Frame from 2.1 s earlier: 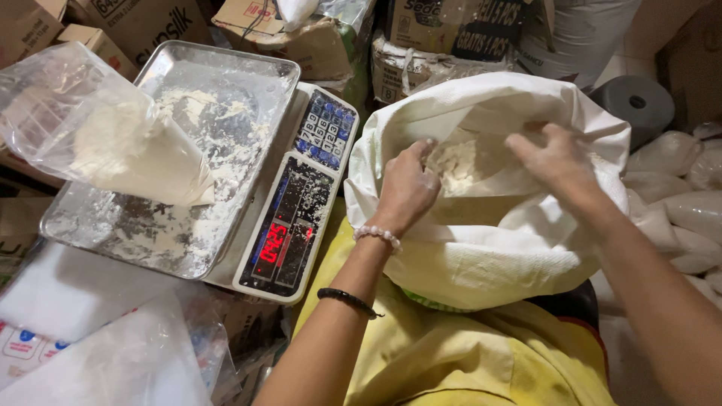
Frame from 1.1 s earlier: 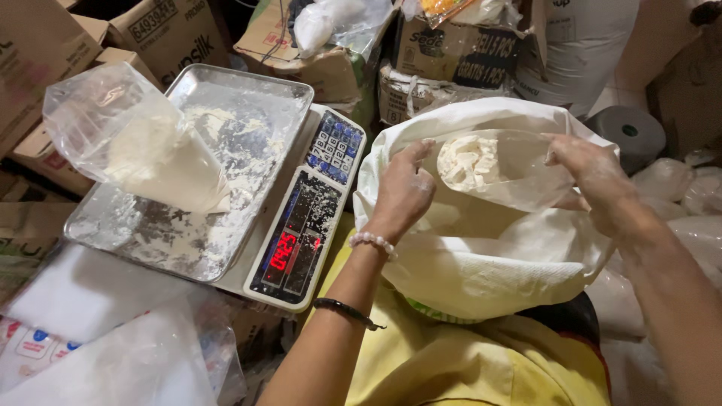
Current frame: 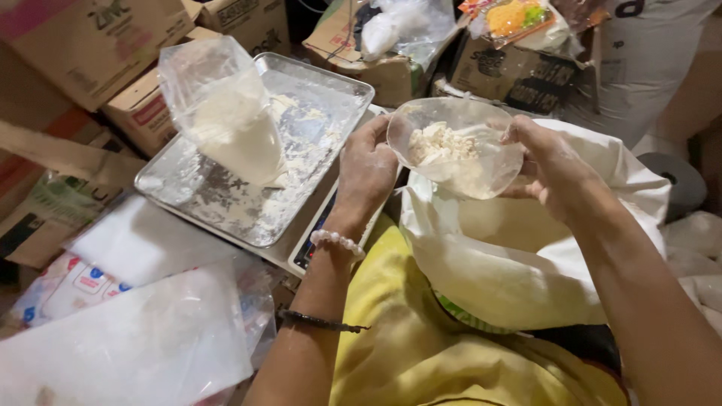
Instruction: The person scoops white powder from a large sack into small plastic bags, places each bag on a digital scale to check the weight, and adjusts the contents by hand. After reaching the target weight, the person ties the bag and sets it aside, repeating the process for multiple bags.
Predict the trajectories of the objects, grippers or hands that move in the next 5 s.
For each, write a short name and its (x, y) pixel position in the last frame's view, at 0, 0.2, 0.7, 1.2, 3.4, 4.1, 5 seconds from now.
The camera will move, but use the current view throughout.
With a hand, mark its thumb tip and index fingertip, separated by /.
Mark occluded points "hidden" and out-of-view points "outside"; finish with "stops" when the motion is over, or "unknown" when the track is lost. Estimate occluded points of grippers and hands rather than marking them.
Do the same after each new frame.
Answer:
clear plastic scoop: (455, 147) (432, 137) (364, 109) (304, 44) hidden (223, 18) (227, 16)
clear plastic bag of white powder: (226, 116) (226, 116) (226, 116) (219, 97) (242, 122) stops
left hand: (391, 138)/(403, 115) (364, 139)/(378, 111) (283, 126)/(286, 94) (218, 119)/(214, 92) (192, 117)/(188, 109) (188, 116)/(186, 108) (167, 123)/(121, 83)
right hand: (515, 128)/(503, 136) (483, 122)/(477, 126) (411, 84)/(411, 88) outside/(355, 5) unknown

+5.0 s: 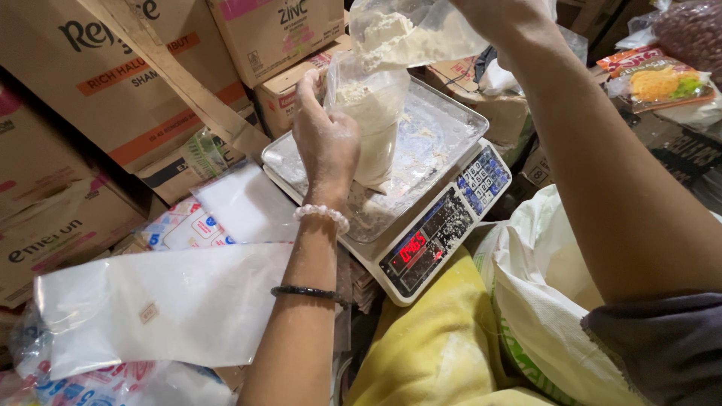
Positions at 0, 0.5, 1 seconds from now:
clear plastic scoop: (415, 30) (395, 33) (390, 32)
left hand: (331, 111)/(311, 70) (340, 121)/(327, 80) (344, 119)/(335, 76)

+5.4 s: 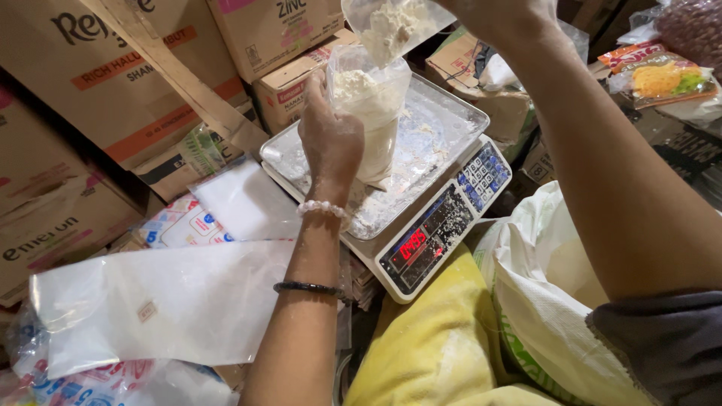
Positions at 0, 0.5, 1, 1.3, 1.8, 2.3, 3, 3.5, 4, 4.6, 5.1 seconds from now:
clear plastic scoop: hidden hidden (408, 27) (414, 23) (419, 17) outside outside (454, 9) (515, 67) (617, 140) (662, 208)
left hand: (341, 116)/(322, 71) (341, 112)/(322, 67) (337, 108)/(320, 70) (337, 110)/(317, 70) (339, 111)/(318, 72) (334, 108)/(310, 65) (335, 104)/(316, 60) (376, 110)/(341, 43) (465, 139)/(433, 67) (556, 190)/(544, 123) (620, 239)/(623, 177)

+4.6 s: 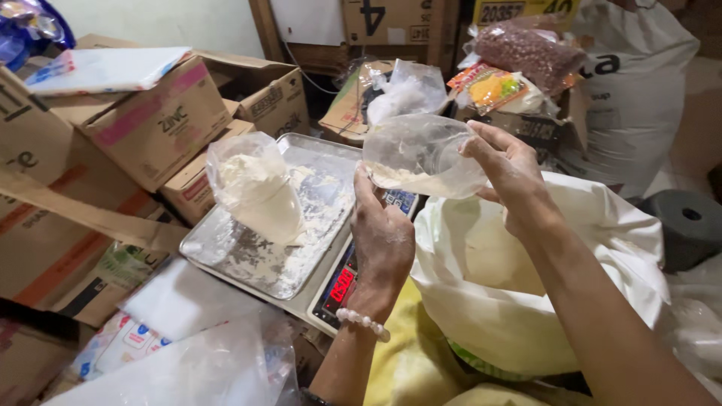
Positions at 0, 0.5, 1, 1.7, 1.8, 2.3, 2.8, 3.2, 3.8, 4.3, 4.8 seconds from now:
clear plastic scoop: (424, 156) (488, 191) (511, 210) (516, 247) (517, 252) hidden hidden hidden hidden hidden hidden
left hand: (386, 208)/(362, 162) (450, 228)/(439, 180) (471, 242)/(457, 200) (489, 264)/(469, 240) (490, 265)/(468, 240) (478, 248)/(460, 224) (418, 220)/(408, 195) (345, 217)/(335, 190) (277, 218)/(265, 196) (233, 223)/(225, 204) (208, 208)/(214, 203)
right hand: (469, 142)/(471, 127) (532, 184)/(533, 169) (555, 204)/(556, 190) (554, 236)/(556, 221) (552, 236)/(554, 221) (530, 228)/(529, 211) (445, 194)/(444, 183) (357, 189)/(354, 182) (274, 191)/(282, 180) (249, 189)/(259, 177) (278, 167)/(279, 176)

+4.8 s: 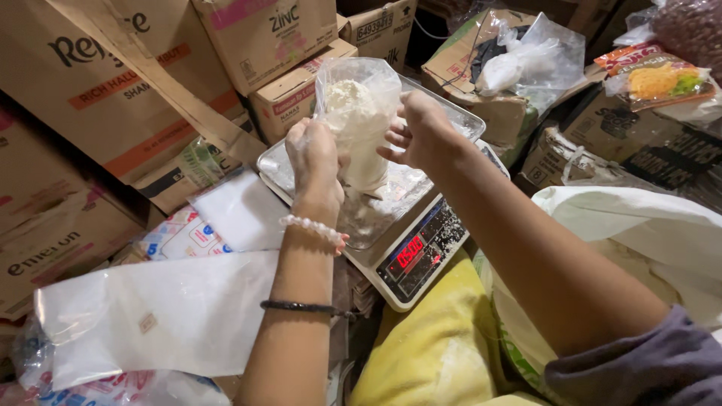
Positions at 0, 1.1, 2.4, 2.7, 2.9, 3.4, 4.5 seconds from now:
clear plastic bag of white powder: (358, 123) (359, 127) (357, 104) stops
left hand: (321, 124)/(325, 120) (333, 94)/(333, 112) outside outside outside outside (340, 34)/(342, 42)
right hand: (402, 99)/(396, 110) (381, 74)/(392, 80) (412, 2)/(415, 1) outside outside outside outside

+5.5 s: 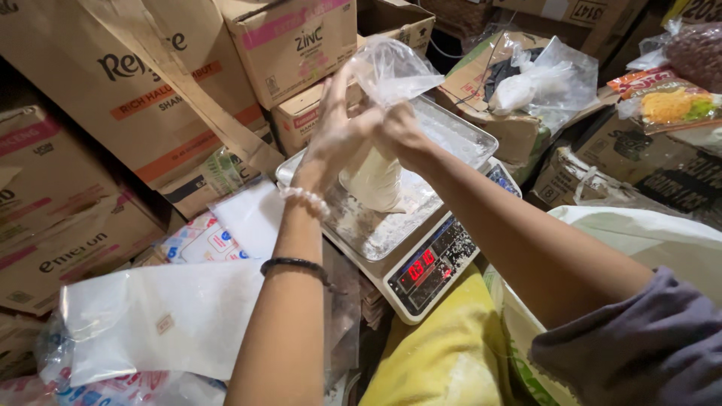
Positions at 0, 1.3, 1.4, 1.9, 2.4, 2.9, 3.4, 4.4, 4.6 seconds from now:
clear plastic bag of white powder: (376, 152) (388, 173) (389, 175) (391, 184) (389, 185) (380, 177) (375, 178) (394, 162) (398, 158)
left hand: (380, 117)/(362, 64) (383, 119)/(363, 126) (383, 114)/(366, 124) (385, 113)/(366, 101) (396, 128)/(389, 120) (407, 118)/(388, 146) (387, 126)/(380, 145) (386, 107)/(392, 113) (378, 105)/(380, 108)
right hand: (365, 106)/(358, 104) (358, 96)/(374, 106) (357, 90)/(374, 103) (367, 136)/(330, 94) (393, 135)/(407, 126) (410, 111)/(413, 116) (393, 103)/(379, 97) (406, 88)/(392, 67) (405, 81)/(395, 70)

